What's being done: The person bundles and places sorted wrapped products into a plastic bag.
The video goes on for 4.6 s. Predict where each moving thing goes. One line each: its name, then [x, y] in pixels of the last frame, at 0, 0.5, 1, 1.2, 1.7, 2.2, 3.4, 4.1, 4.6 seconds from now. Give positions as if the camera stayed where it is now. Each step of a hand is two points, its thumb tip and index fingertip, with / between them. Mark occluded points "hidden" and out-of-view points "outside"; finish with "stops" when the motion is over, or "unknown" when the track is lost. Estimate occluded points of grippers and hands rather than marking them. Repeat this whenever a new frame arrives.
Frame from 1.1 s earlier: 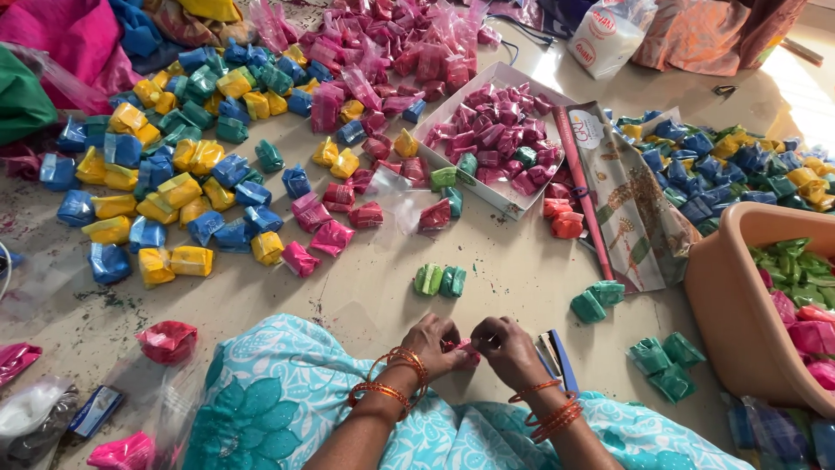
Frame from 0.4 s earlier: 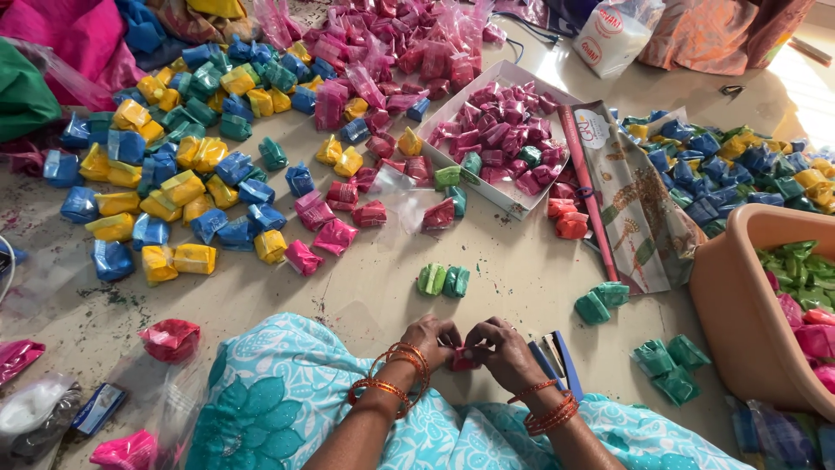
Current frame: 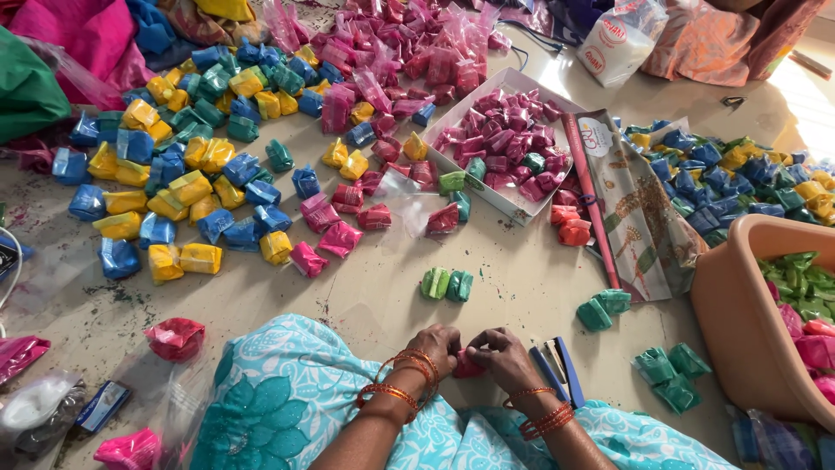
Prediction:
dark pink wrapped packet: [467, 364] [469, 364] [473, 359] [475, 360] [492, 315] [482, 281] [472, 280] stops
orange-red wrapped packet: [574, 232] [574, 232] [574, 232] [574, 232] [574, 232] [574, 232] [521, 272] [518, 306] [480, 344]
left hand: [452, 359]/[454, 348] [465, 358]/[447, 346] [470, 361]/[451, 347] [468, 363]/[450, 348] [418, 327]/[404, 322] [431, 325]/[415, 306] [434, 339]/[420, 336] [450, 332]/[440, 326] [458, 355]/[455, 343]
right hand: [470, 353]/[473, 351] [473, 349]/[482, 337] [477, 352]/[484, 348] [474, 353]/[484, 351] [499, 315]/[509, 326] [488, 286]/[495, 298] [536, 282]/[536, 258] [524, 295]/[530, 298] [492, 337]/[493, 326]

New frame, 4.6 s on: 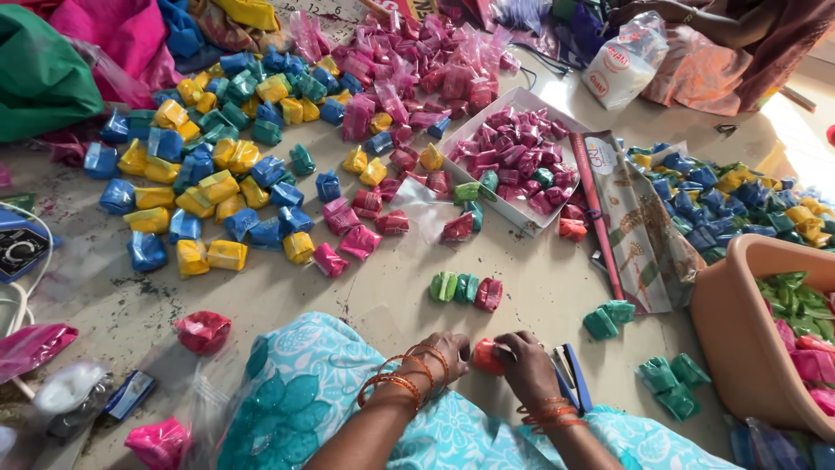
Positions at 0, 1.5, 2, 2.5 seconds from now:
orange-red wrapped packet: [488, 356] [503, 306] stops
left hand: [464, 367]/[461, 355] [464, 373]/[454, 366] [155, 400]/[153, 374] [71, 450]/[58, 459]
right hand: [498, 350]/[498, 339] [491, 323]/[516, 297] [486, 331]/[497, 306] [471, 388]/[471, 361]

